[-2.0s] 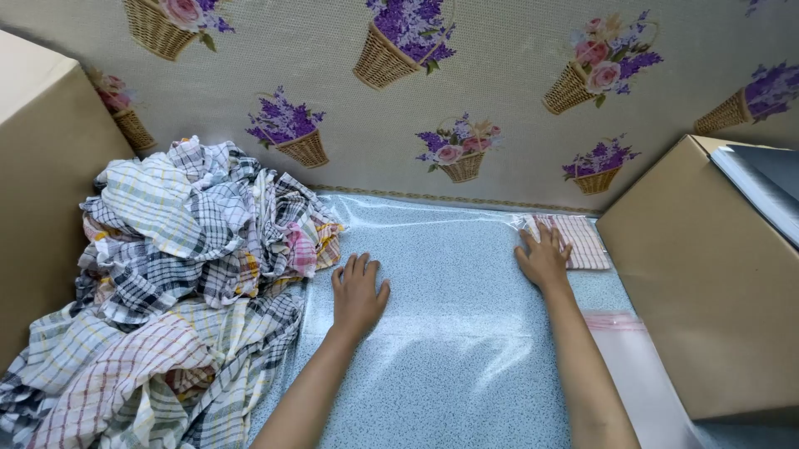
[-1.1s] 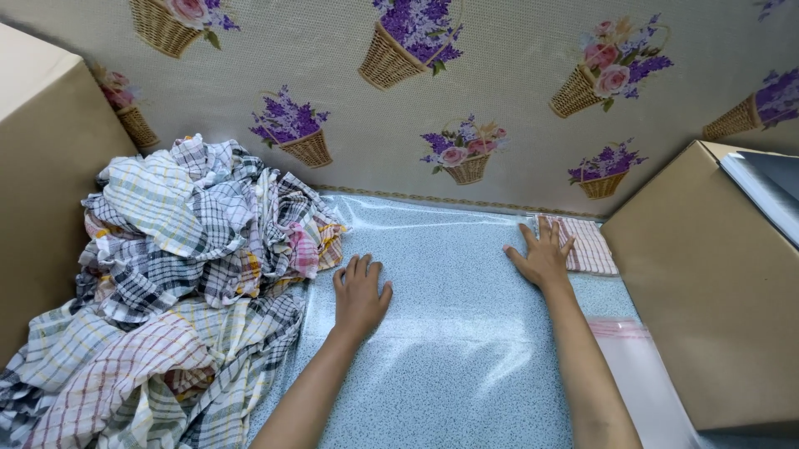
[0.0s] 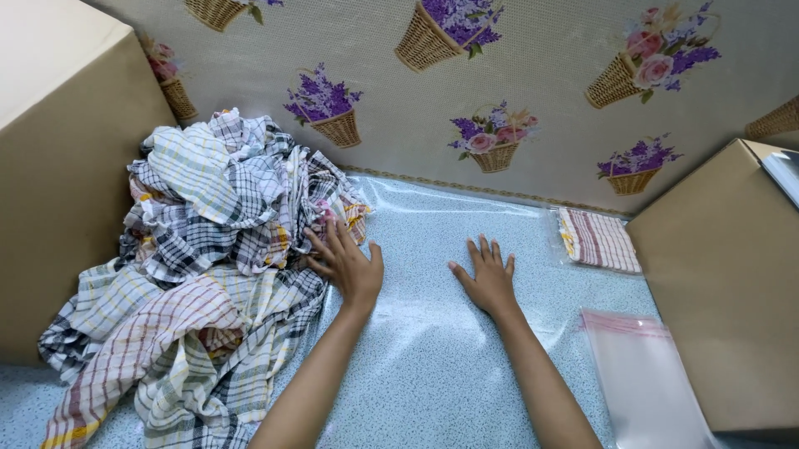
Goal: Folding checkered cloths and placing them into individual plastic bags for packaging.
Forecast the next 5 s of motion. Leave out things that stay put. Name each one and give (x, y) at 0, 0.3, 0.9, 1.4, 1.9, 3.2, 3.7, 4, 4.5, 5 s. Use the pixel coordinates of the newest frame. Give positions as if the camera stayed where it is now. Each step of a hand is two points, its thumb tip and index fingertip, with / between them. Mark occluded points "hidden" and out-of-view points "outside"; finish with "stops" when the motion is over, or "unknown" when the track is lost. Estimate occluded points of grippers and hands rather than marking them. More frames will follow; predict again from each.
white checkered cloth with dark border bands: (194, 171) (194, 171) (194, 171) (194, 171) (208, 162) (427, 264) (438, 235) (437, 235) (432, 236) (440, 233)
left hand: (373, 246)/(341, 222) (371, 244)/(343, 219) (370, 242)/(350, 214) (357, 214)/(344, 188) (255, 173)/(255, 178) (425, 238)/(427, 229) (385, 215)/(372, 209) (368, 220)/(355, 201) (386, 219)/(387, 213) (435, 268)/(433, 246)
right hand: (448, 262)/(467, 243) (449, 261)/(468, 244) (451, 261)/(466, 244) (452, 262)/(464, 246) (452, 262)/(464, 247) (470, 268)/(473, 269) (524, 249)/(524, 246) (525, 253)/(527, 249) (497, 250)/(494, 244) (471, 264)/(472, 258)

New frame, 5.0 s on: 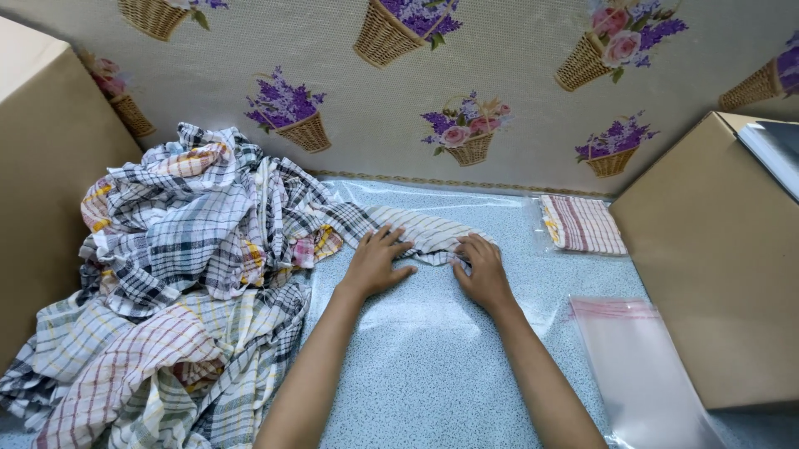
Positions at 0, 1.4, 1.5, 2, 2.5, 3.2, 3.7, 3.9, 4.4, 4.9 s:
white checkered cloth with dark border bands: (418, 233) (433, 239) (435, 241) (436, 244) (455, 247) (466, 220) (437, 335) (440, 331) (447, 316) (440, 317)
left hand: (416, 269)/(413, 246) (410, 241)/(413, 240) (403, 233)/(408, 230) (381, 214)/(381, 212) (390, 199)/(389, 195) (377, 248)/(375, 246) (413, 255)/(410, 244) (410, 240)/(402, 221) (410, 240)/(400, 222) (408, 240)/(395, 217)
right hand: (453, 261)/(454, 255) (496, 249)/(487, 237) (498, 248)/(491, 233) (504, 245)/(495, 244) (528, 213)/(528, 201) (563, 263)/(552, 268) (443, 266)/(434, 245) (424, 280)/(420, 252) (478, 246)/(492, 231) (421, 250)/(423, 233)

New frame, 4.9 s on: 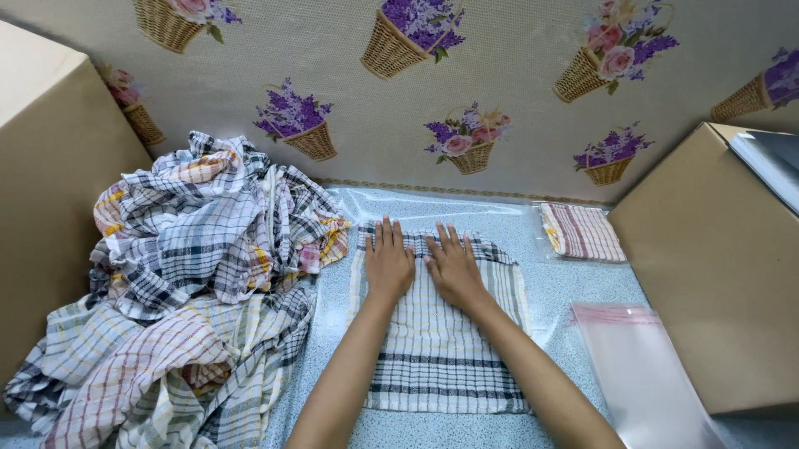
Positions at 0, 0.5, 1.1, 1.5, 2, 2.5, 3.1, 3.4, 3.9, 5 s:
white checkered cloth with dark border bands: (442, 322) (448, 321) (444, 319) (443, 315) (431, 318) (434, 316) (435, 317) (437, 318) (437, 318) (453, 269)
left hand: (410, 245)/(397, 224) (405, 244)/(382, 227) (407, 244)/(373, 224) (406, 236)/(377, 222) (403, 240)/(387, 223) (403, 238)/(383, 221) (381, 233)/(379, 227) (365, 239)/(370, 231) (362, 243)/(365, 236) (388, 239)/(389, 234)
right hand: (423, 256)/(424, 239) (466, 252)/(481, 233) (470, 249)/(490, 227) (470, 232)/(500, 229) (449, 241)/(470, 230) (472, 246)/(495, 237) (500, 246)/(503, 240) (515, 257)/(505, 251) (512, 260)/(510, 254) (532, 250)/(530, 244)

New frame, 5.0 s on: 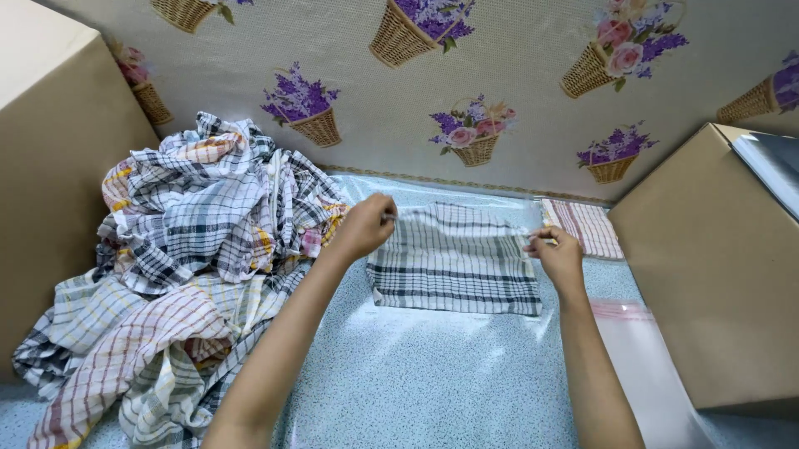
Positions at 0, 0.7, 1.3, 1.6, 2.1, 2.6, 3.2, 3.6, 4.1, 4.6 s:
white checkered cloth with dark border bands: (454, 257) (451, 268) (447, 256) (444, 256) (441, 253) (438, 249) (438, 255) (435, 255) (436, 258) (450, 228)
left hand: (392, 224)/(393, 219) (379, 277)/(376, 274) (367, 273)/(370, 269) (359, 276)/(361, 274) (356, 276)/(360, 270) (357, 251)/(358, 247) (364, 246)/(365, 244) (361, 244)/(361, 242) (365, 246)/(363, 246) (352, 175)/(354, 190)
right hand: (533, 241)/(532, 235) (536, 307)/(536, 301) (532, 295)/(523, 292) (534, 295)/(524, 293) (524, 304)/(521, 293) (532, 291)/(526, 289) (523, 285)/(525, 285) (522, 290)/(520, 284) (522, 295)/(520, 289) (572, 238)/(571, 237)

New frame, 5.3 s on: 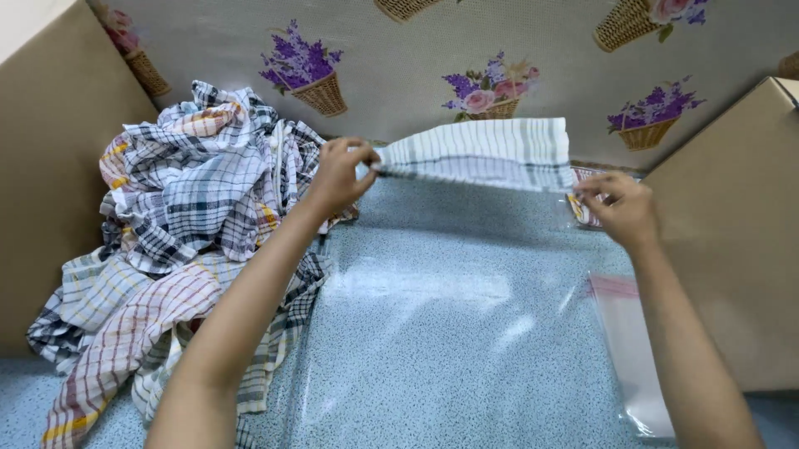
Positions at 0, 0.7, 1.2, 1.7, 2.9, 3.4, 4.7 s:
white checkered cloth with dark border bands: (477, 156) (454, 224) (448, 222) (452, 223) (455, 230) (449, 223) (440, 227)
left hand: (377, 172)/(380, 164) (391, 217)/(385, 218) (430, 217)/(408, 182) (421, 205)/(393, 179) (419, 206)/(388, 183) (419, 204)/(389, 180) (475, 235)/(468, 203)
right hand: (581, 191)/(579, 187) (535, 235)/(533, 237) (463, 232)/(477, 202) (470, 227)/(489, 200) (488, 230)/(511, 206) (483, 220)/(507, 198) (509, 209)/(522, 202)

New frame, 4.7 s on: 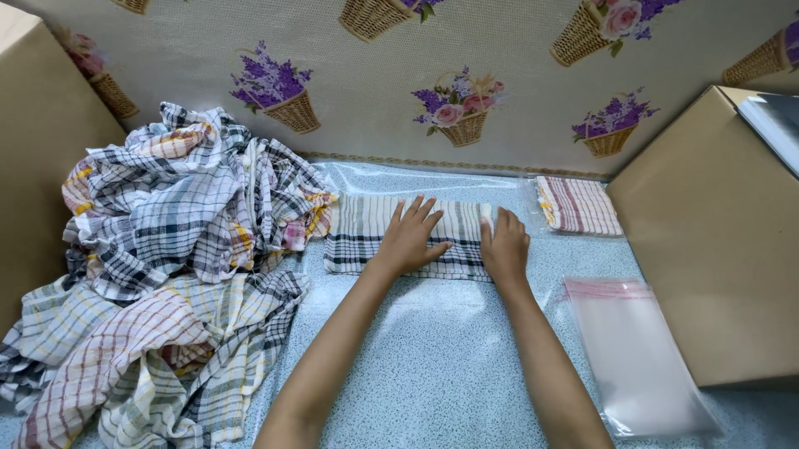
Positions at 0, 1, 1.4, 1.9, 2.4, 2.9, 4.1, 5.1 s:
white checkered cloth with dark border bands: (418, 238) (420, 235) (407, 239) (395, 238) (394, 236) (394, 234) (391, 242) (433, 275)
left hand: (452, 245)/(444, 214) (459, 268)/(448, 225) (430, 214)/(434, 211) (423, 219)/(419, 213) (417, 215)/(416, 213) (416, 214)/(413, 212) (415, 211)/(413, 209) (428, 230)/(412, 209)
right hand: (484, 218)/(496, 210) (499, 223)/(491, 209) (460, 235)/(460, 204) (433, 247)/(426, 236) (419, 276)/(418, 262) (423, 266)/(417, 264) (413, 260)/(434, 230) (434, 246)/(450, 224)

